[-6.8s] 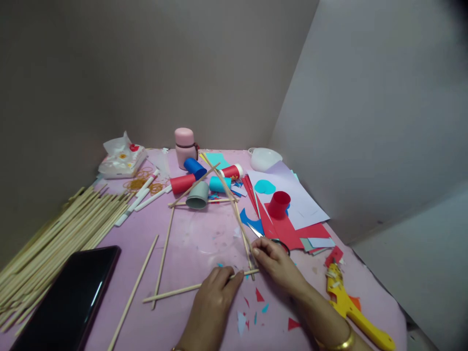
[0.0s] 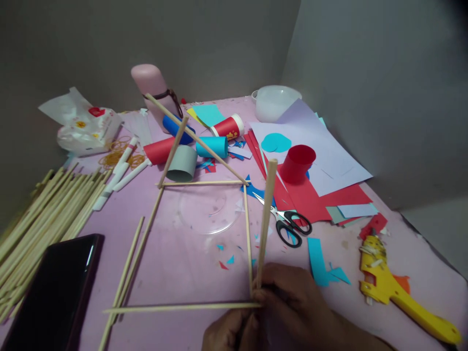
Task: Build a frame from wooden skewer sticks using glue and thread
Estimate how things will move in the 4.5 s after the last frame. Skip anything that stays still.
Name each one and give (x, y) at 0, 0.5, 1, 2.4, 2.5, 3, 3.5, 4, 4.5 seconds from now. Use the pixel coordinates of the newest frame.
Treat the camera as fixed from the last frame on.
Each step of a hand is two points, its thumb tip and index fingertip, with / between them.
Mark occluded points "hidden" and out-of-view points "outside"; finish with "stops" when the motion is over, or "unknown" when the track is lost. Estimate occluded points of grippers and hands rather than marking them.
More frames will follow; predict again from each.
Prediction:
wooden skewer stick: (265, 224) (259, 235) (254, 214) (246, 224) (249, 221) (249, 217) (225, 226) (235, 217) (233, 219)
wooden skewer stick: hidden (179, 298) (189, 272) stops
right hand: (256, 289)/(257, 307) (252, 282)/(256, 302) (254, 257)/(251, 268) (254, 262)/(251, 272) (253, 260)/(252, 270) (254, 259)/(247, 261) (250, 260)/(245, 269) (254, 255)/(246, 259) (264, 263)/(259, 269)

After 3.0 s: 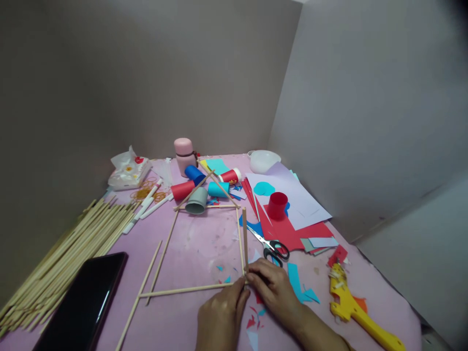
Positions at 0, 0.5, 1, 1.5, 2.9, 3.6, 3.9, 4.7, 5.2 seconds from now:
wooden skewer stick: (246, 241) (229, 247) (236, 240) (235, 243) (230, 231) (241, 241) (251, 253) (232, 264) (242, 250)
left hand: (243, 294)/(247, 281) (242, 293)/(246, 282) (241, 292)/(245, 280) (241, 291)/(243, 280) (241, 291)/(241, 281) (241, 291)/(244, 283) (245, 286)/(248, 279) stops
right hand: (249, 274)/(244, 276) (246, 274)/(242, 283) (249, 269)/(243, 274) (257, 280)/(252, 286) (255, 267)/(247, 265) (245, 269)/(245, 282) (249, 269)/(249, 281) (245, 272)/(244, 284) (247, 270)/(245, 274)

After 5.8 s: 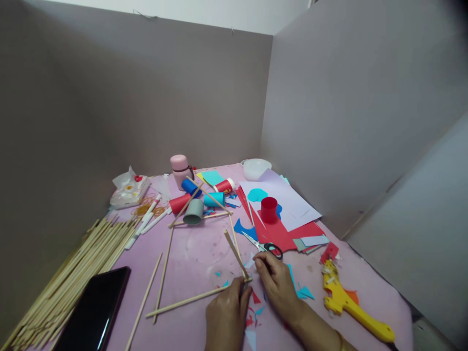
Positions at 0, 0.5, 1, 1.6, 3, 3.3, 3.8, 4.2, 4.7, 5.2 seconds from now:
right hand: (258, 260)/(253, 266) (256, 262)/(251, 268) (256, 261)/(251, 268) (247, 270)/(242, 281) (247, 273)/(243, 281) (248, 274)/(243, 281) (247, 275)/(243, 282) (246, 275)/(241, 279) (243, 277)/(241, 275) (249, 273)/(244, 271)

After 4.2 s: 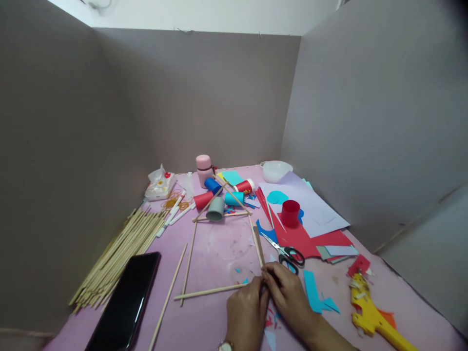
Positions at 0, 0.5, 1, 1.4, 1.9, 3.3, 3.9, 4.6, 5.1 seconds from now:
wooden skewer stick: (260, 250) (259, 249) (258, 249) (257, 249) (251, 247) (251, 247) (250, 247) (245, 245) (253, 248)
right hand: (266, 273)/(261, 275) (264, 274)/(261, 272) (270, 270)/(265, 268) (279, 264)/(271, 264) (271, 267)/(265, 264) (271, 264)/(262, 261) (268, 264)/(260, 260) (262, 269)/(257, 271) (265, 269)/(260, 278)

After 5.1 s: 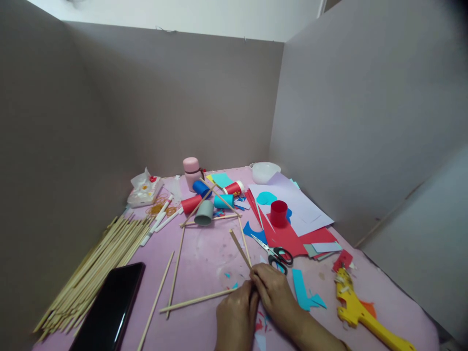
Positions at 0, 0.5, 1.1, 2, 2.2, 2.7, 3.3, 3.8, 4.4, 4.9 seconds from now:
left hand: (252, 293)/(256, 293) (251, 292)/(256, 290) (253, 292)/(256, 289) (252, 292)/(256, 289) (252, 291)/(256, 289) (251, 293)/(255, 288) (251, 293)/(255, 289) (254, 294)/(257, 286) stops
right hand: (254, 273)/(250, 283) (255, 274)/(250, 283) (256, 274)/(252, 283) (256, 273)/(251, 281) (256, 273)/(251, 282) (256, 273)/(251, 281) (255, 276)/(250, 279) (270, 267)/(263, 264) (270, 265)/(262, 264) (271, 263)/(263, 263)

